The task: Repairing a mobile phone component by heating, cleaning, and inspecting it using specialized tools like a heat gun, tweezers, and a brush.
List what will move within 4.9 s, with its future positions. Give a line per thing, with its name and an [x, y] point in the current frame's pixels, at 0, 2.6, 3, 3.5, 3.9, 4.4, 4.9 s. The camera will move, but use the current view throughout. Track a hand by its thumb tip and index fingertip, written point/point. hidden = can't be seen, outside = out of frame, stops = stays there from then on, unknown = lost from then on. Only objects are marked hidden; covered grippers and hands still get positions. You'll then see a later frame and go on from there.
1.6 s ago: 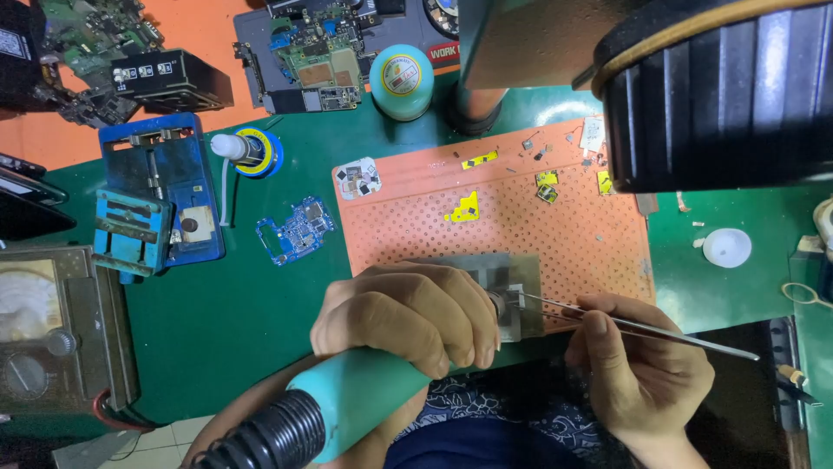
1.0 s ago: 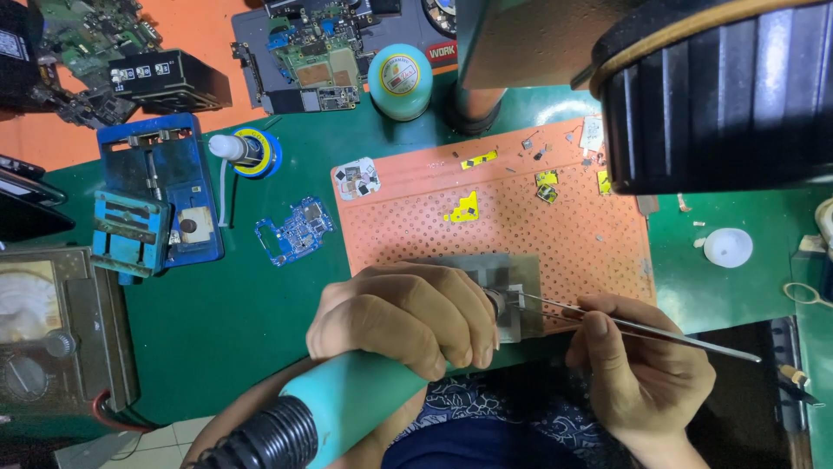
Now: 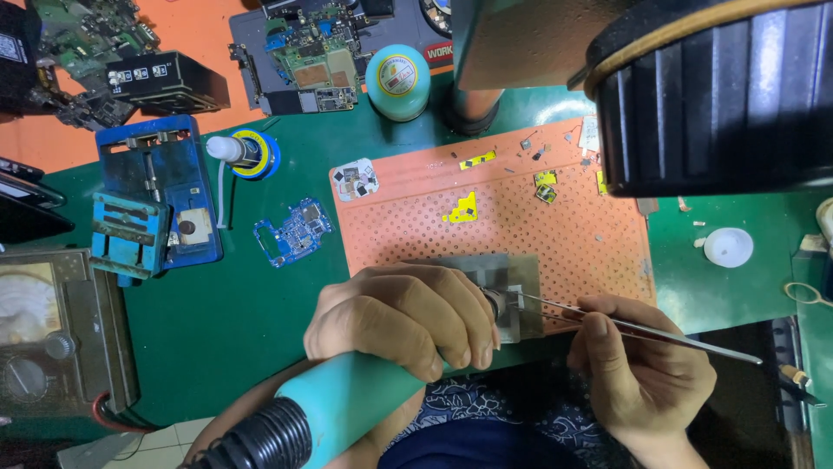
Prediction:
small solder paste jar: hidden [717, 130] [717, 130] [717, 130] [717, 130] [721, 123] outside
white jar lid with colorful label: [729, 248] [729, 248] [729, 248] [729, 248] [729, 248] [729, 248] [762, 254]
right hand: [595, 316]/[588, 302] [725, 444]/[726, 411] unknown

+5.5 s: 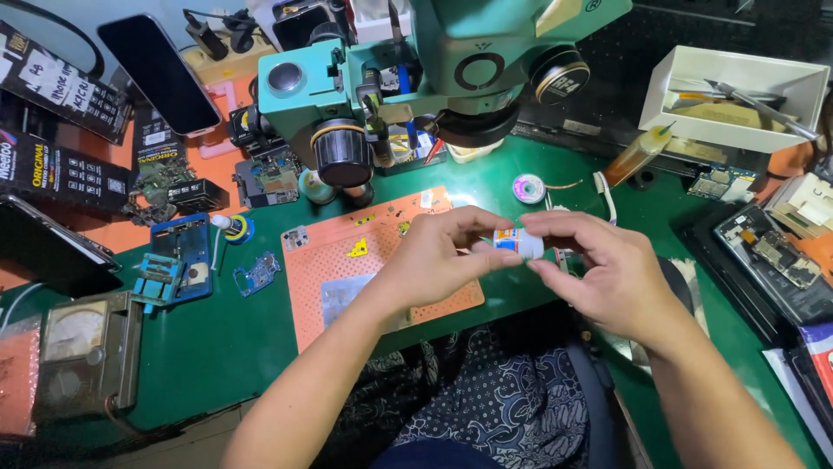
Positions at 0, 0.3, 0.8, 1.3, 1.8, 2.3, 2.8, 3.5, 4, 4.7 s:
metal tweezers with red grip: [558, 248] [558, 248] [558, 248] [558, 248] [535, 243] [506, 276] [520, 299] [564, 260] [330, 311] [336, 292]
small solder paste jar: [509, 242] [520, 248] [488, 178] stops
white jar lid with colorful label: [532, 244] [541, 244] [493, 176] stops
crumpled white tissue: [579, 235] [579, 235] [569, 225] [518, 254] [512, 274] [496, 203] [512, 222] [541, 230] stops
left hand: [509, 262]/[508, 231] [524, 262]/[531, 231] [494, 190]/[492, 171] [507, 262]/[506, 233] [502, 284]/[500, 272] [473, 214]/[482, 198] [509, 230]/[508, 211] [513, 307]/[529, 289] [369, 341]/[351, 304] [375, 326]/[352, 299]
right hand: [531, 262]/[527, 230] [547, 240]/[529, 229] [581, 231]/[578, 203] [544, 265]/[541, 246] [551, 252]/[573, 259] [544, 263]/[533, 230] [556, 270]/[542, 249] [603, 252]/[603, 220] [437, 331]/[429, 309] [434, 321]/[423, 308]

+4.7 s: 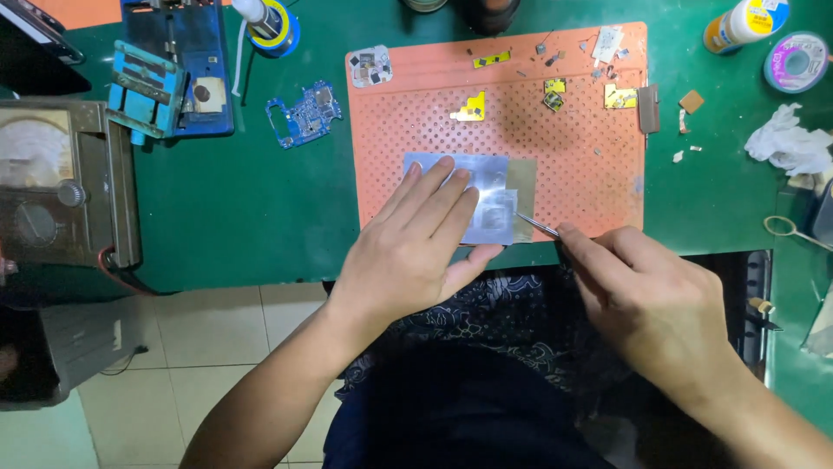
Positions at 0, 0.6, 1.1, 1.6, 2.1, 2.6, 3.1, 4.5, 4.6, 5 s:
metal tweezers with red grip: [549, 231] [556, 222] [520, 252] [561, 453] outside outside outside hidden hidden hidden
metal reballing stencil: [469, 199] [454, 189] [372, 257] [325, 288] [325, 269] [332, 275] [271, 222] stops
small white paper square: hidden [507, 200] [497, 205] [508, 220] [586, 199] [553, 221] [510, 239] [548, 279] [547, 282] [549, 290]
tiny dark chip: hidden [504, 198] [495, 204] [508, 220] [584, 197] [550, 219] [508, 237] [544, 277] [543, 278] [545, 286]
left hand: [501, 246]/[472, 197] [466, 227]/[457, 194] [383, 286]/[388, 294] [329, 331]/[341, 332] [316, 318]/[269, 266] [320, 329]/[272, 274] [262, 253]/[213, 217] [524, 269]/[488, 175] [522, 272]/[488, 175] [528, 277]/[493, 176]
right hand: [573, 248]/[564, 227] [583, 253]/[564, 231] [576, 251]/[567, 227] [572, 262]/[571, 230] [634, 250]/[641, 210] [612, 258]/[613, 224] [599, 262]/[578, 234] [616, 282]/[607, 261] [615, 284]/[609, 263] [612, 289]/[606, 268]

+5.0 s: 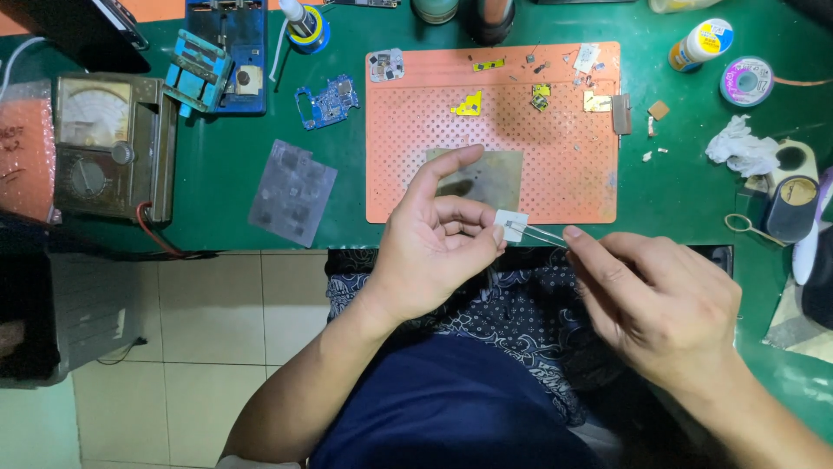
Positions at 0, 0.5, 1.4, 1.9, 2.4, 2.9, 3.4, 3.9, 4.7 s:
metal tweezers with red grip: [553, 238] [552, 236] [546, 213] [522, 200] [541, 247] [522, 267] [516, 281] [565, 282] [714, 177]
small white paper square: [512, 225] [512, 222] [506, 204] [452, 218] [477, 239] [481, 242] [478, 259] hidden hidden
tiny dark chip: [509, 223] [509, 221] [507, 194] hidden hidden hidden hidden hidden hidden
left hand: [504, 237]/[479, 153] [505, 233]/[481, 156] [497, 214]/[472, 153] [443, 230]/[409, 170] [461, 242]/[434, 174] [464, 235]/[430, 173] [478, 249]/[467, 222] [222, 192]/[219, 191] [183, 184]/[186, 162]
right hand: [577, 255]/[570, 234] [579, 256]/[569, 233] [563, 228]/[562, 211] [539, 213]/[540, 196] [553, 247]/[536, 246] [535, 279]/[531, 266] [531, 293]/[524, 276] [572, 291]/[567, 275] [685, 189]/[705, 181]

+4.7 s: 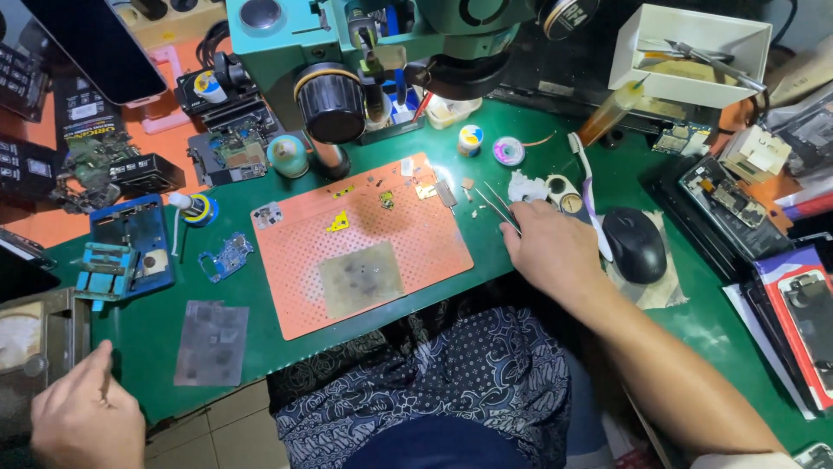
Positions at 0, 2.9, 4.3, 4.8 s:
metal reballing stencil: [212, 343] [312, 306] [324, 305] [325, 306]
purple and white toothbrush: [588, 195] [487, 156] [369, 310] [371, 305]
left hand: [102, 369]/[104, 347] [302, 338]/[303, 342] [313, 332]/[310, 338] [314, 336]/[313, 339]
right hand: [504, 226]/[517, 217] [527, 168]/[517, 145] [424, 352]/[391, 305] [433, 340]/[390, 297]

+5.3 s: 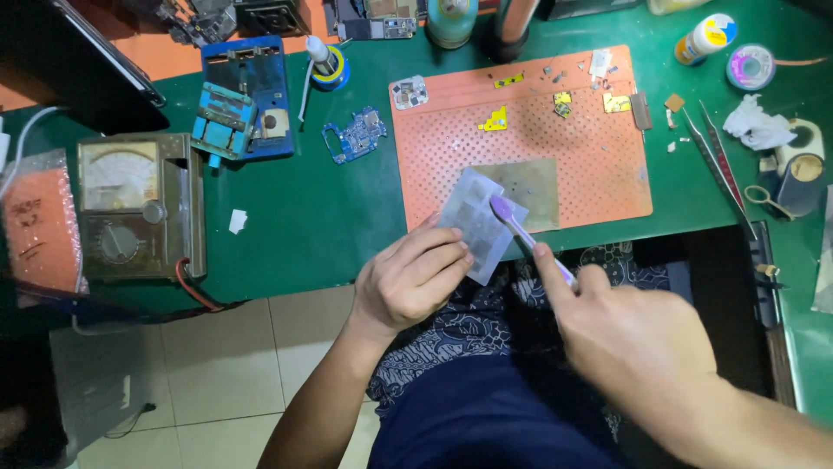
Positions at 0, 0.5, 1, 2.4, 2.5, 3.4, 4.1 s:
metal reballing stencil: [478, 225] [446, 230] [473, 217] [397, 244] [362, 246] [282, 242] [275, 241]
purple and white toothbrush: [549, 258] [592, 208] [555, 263] [619, 263] [614, 265] [621, 258] [581, 276]
left hand: [466, 257]/[467, 262] [426, 252]/[393, 239] [460, 226]/[443, 188] [388, 274]/[342, 243] [353, 274]/[307, 250] [281, 259]/[232, 251] [615, 212]/[619, 215]
right hand: [581, 311]/[544, 248] [606, 259]/[595, 200] [586, 325]/[553, 260] [632, 307]/[626, 249] [631, 308]/[624, 250] [633, 306]/[628, 246] [589, 308]/[565, 247]

